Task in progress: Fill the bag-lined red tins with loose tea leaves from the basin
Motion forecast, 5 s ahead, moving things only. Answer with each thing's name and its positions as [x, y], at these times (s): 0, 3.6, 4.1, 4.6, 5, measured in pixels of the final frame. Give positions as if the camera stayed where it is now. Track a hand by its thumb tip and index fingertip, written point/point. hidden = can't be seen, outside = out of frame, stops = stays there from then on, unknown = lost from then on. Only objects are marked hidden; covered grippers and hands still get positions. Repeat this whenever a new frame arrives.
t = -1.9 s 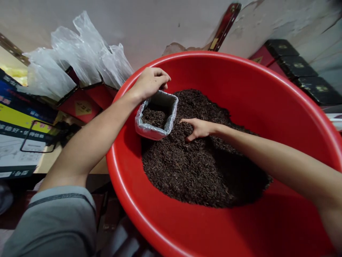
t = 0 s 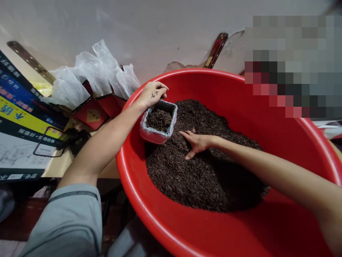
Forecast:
left hand: [165, 90]/[168, 91] [163, 93]/[168, 93] [163, 90]/[166, 95] [162, 88]/[164, 95] [163, 90]/[152, 99]
right hand: [187, 162]/[179, 131] [173, 148]/[174, 152] [176, 74]/[167, 87] [180, 86]/[167, 96] [219, 140]/[213, 133]

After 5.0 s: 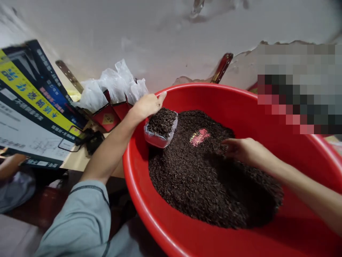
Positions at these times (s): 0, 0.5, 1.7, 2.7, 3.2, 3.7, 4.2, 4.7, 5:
red tea tin: [161, 130] [156, 127] [206, 129] [206, 127] [206, 128] [208, 131] [210, 125] [208, 126] [211, 124]
clear plastic liner bag: [161, 129] [157, 124] [208, 127] [208, 124] [209, 124] [210, 127] [213, 121] stops
left hand: [169, 100]/[159, 107] [166, 120]/[155, 96] [231, 130]/[232, 109] [193, 128]/[195, 115] [189, 125]/[187, 118] [204, 115]/[213, 111] [215, 114]/[218, 111] [207, 107]/[207, 107] [189, 151]/[182, 133]
right hand: [223, 150]/[217, 143] [218, 150]/[213, 134] [244, 129]/[240, 123] [213, 118]/[209, 117] [214, 119]/[211, 119] [213, 117]/[209, 116] [235, 103]/[226, 103] [226, 115]/[219, 116] [199, 181]/[193, 152]

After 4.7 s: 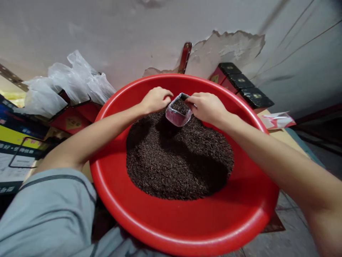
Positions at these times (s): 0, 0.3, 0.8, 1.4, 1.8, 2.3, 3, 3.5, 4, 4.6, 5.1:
left hand: [171, 100]/[173, 100] [163, 143]/[156, 127] [155, 144]/[158, 135] [151, 133]/[153, 128] [170, 98]/[172, 92] [192, 100]/[197, 95] [188, 98]/[198, 92] [183, 99]/[194, 97] [156, 124]/[154, 111] [154, 118]/[156, 115] [177, 107]/[185, 104]
right hand: [187, 106]/[183, 107] [172, 168]/[166, 143] [173, 174]/[168, 157] [174, 176]/[165, 154] [173, 175]/[164, 156] [172, 174]/[164, 154] [174, 172]/[166, 156] [180, 153]/[175, 155] [189, 105]/[178, 104] [180, 104]/[174, 103] [205, 125]/[203, 121]

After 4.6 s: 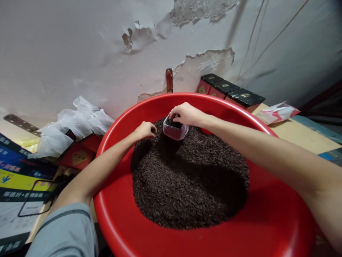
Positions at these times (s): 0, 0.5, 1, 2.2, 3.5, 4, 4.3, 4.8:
red tea tin: [175, 133] [175, 133] [175, 133] [175, 133] [180, 127] [173, 136] stops
clear plastic liner bag: [175, 129] [175, 129] [175, 129] [175, 129] [181, 122] [177, 128] [177, 118] [179, 112]
left hand: [153, 137]/[155, 134] [171, 123]/[178, 119] [154, 143]/[154, 137] [174, 101]/[177, 99] [188, 134]/[167, 112] [164, 115]/[163, 126] unknown
right hand: [174, 120]/[168, 120] [206, 134]/[203, 130] [202, 140]/[199, 139] [179, 106]/[174, 104] [191, 103]/[184, 111] [194, 113]/[188, 124] [185, 112]/[184, 110] [197, 119]/[188, 106]

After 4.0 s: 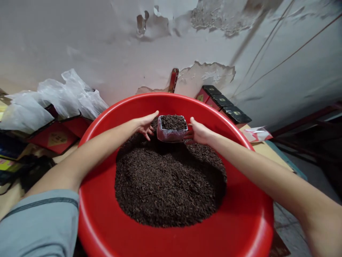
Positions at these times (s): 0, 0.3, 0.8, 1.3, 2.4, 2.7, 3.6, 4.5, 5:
clear plastic liner bag: [172, 129] [175, 119] [179, 114] [181, 122] [174, 121] [170, 124] [177, 116] [166, 123] [168, 123]
right hand: [192, 118]/[183, 127] [184, 115]/[183, 113] [195, 124]/[188, 110] unknown

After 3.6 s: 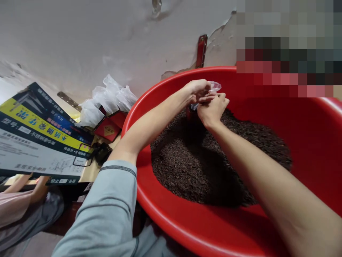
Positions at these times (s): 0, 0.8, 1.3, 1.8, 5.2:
clear plastic liner bag: [207, 93] [195, 103] [197, 102] [197, 102] hidden
right hand: [201, 101]/[201, 98] [201, 99]/[200, 101] [194, 101]/[205, 90] [197, 99]/[202, 98] unknown

